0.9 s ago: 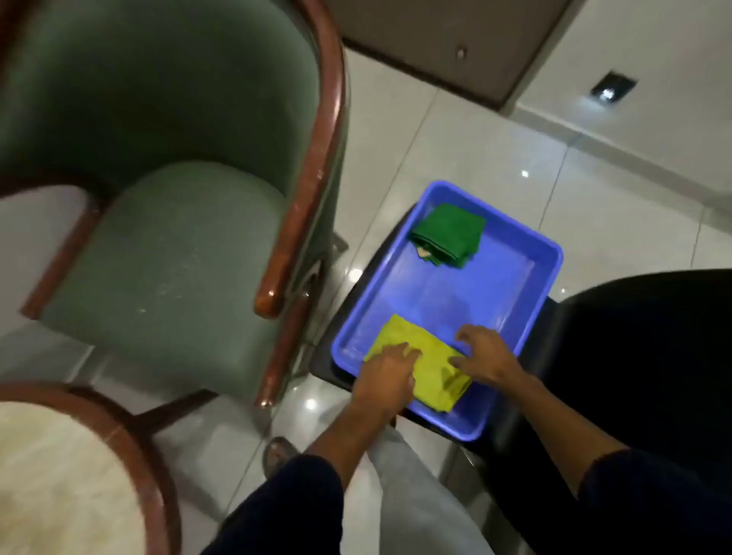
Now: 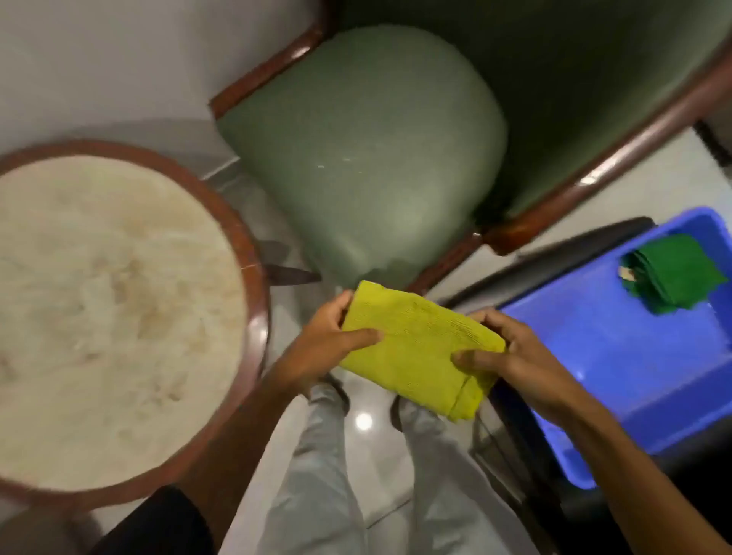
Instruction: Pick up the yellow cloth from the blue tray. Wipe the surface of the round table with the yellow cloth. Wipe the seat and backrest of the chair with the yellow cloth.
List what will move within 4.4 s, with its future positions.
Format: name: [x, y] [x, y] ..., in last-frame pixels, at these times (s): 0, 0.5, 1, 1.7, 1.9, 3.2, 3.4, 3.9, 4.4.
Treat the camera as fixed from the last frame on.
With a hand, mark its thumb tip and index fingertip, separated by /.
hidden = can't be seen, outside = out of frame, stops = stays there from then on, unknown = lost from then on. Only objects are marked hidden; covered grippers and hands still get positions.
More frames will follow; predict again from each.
yellow cloth: [419, 349] [194, 293] [223, 248] [228, 250] [249, 228] [281, 163] [321, 209] [326, 135] [340, 185]
left hand: [387, 340]/[382, 305] [171, 333]/[159, 319] [129, 283]/[100, 259] [118, 275]/[103, 253] [185, 232]/[180, 213] [239, 181]/[214, 155] [239, 186]/[219, 164] [242, 188]/[225, 173] [261, 150]/[273, 147]
right hand: [454, 364]/[459, 342] [219, 254]/[222, 209] [194, 257]/[238, 227] [218, 271]/[210, 240] [252, 220]/[256, 203] [271, 202]/[256, 173] [312, 241]/[297, 212] [308, 146]/[307, 119] [370, 161]/[347, 168]

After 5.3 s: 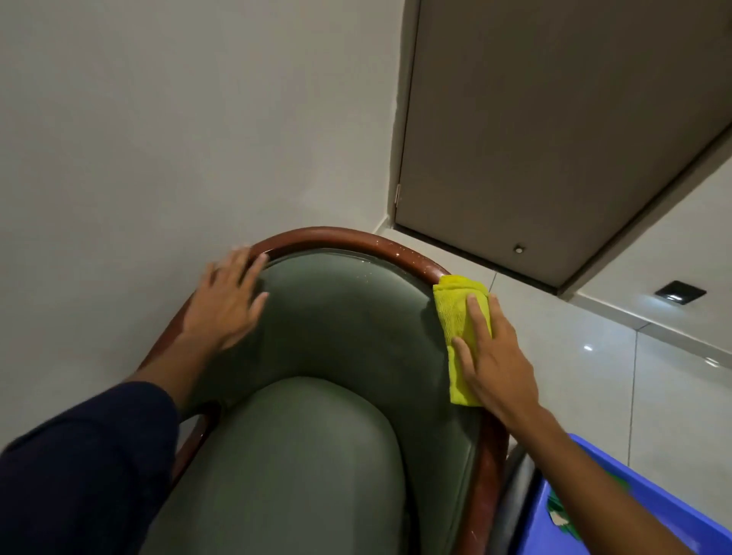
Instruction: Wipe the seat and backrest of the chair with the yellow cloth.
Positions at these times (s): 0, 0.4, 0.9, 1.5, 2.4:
yellow cloth: [462, 334] [383, 253] [338, 259] [451, 480] outside
left hand: [266, 288]/[257, 255] [235, 301]/[212, 262] [236, 306]/[206, 268] [475, 536]/[430, 525] outside
right hand: [457, 337]/[472, 296] [363, 255]/[367, 226] [336, 288]/[313, 268] [486, 420]/[447, 411] outside

